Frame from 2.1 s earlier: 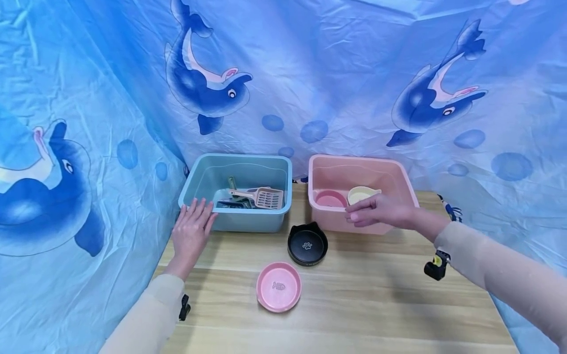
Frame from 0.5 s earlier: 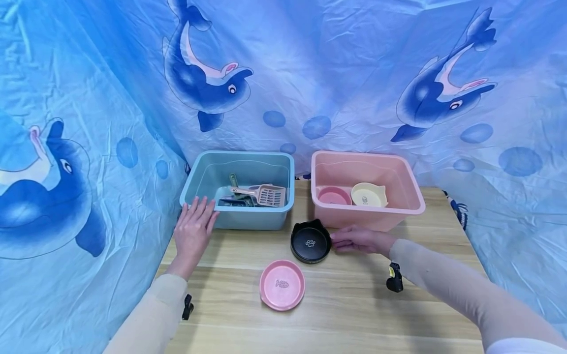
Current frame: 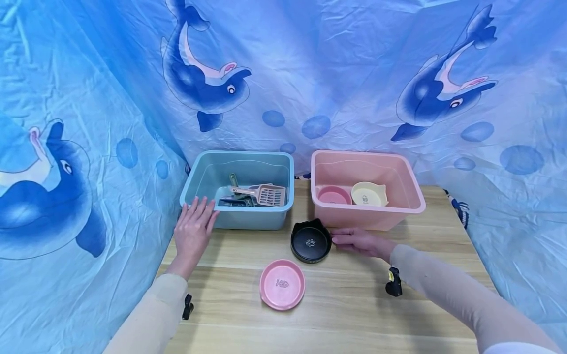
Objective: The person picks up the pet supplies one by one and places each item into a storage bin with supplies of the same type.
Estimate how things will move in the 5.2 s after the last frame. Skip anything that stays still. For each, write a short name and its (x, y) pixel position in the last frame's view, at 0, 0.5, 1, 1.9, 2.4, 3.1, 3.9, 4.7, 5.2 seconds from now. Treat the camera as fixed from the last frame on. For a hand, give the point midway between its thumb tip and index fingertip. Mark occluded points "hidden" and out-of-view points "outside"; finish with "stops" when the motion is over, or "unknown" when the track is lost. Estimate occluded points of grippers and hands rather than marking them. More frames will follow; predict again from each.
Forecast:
black cat-ear pet bowl: (311, 241) (311, 242) (304, 246) (304, 246) (304, 247) (327, 250) (364, 203) (344, 188) (339, 195)
right hand: (329, 239) (323, 236) (317, 240) (313, 237) (313, 237) (334, 237) (368, 184) (349, 174) (343, 184)

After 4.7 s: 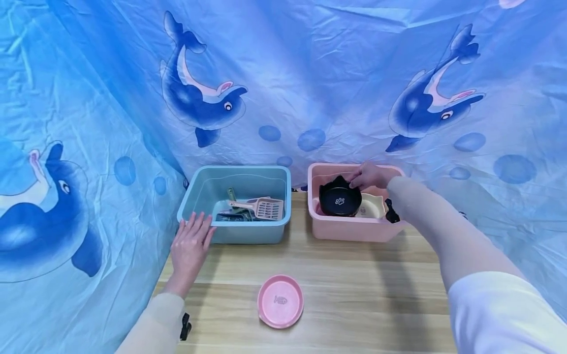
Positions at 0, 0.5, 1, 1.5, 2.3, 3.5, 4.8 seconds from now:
black cat-ear pet bowl: (340, 199) (335, 205) (335, 211) stops
left hand: (206, 223) (207, 222) (206, 222) (206, 223) (207, 224) (225, 241) (259, 269)
right hand: (345, 184) (339, 194) (339, 196) (362, 187) (402, 212) (399, 221) (397, 221)

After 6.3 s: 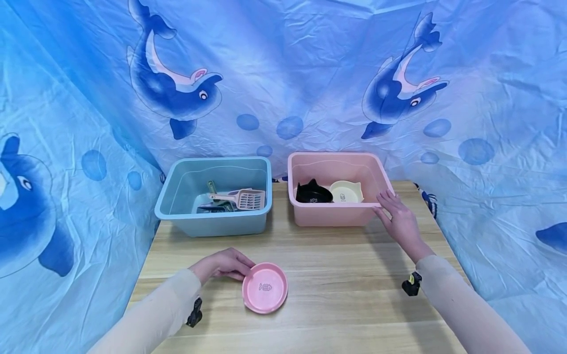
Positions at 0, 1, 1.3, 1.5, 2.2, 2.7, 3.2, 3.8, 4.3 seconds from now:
pink pet bowl with fish print: (265, 288) (266, 289) (269, 277) (276, 254) (309, 181) (316, 183) (320, 187) stops
left hand: (247, 273) (250, 273) (253, 257) (260, 235) (294, 164) (303, 166) (308, 172) stops

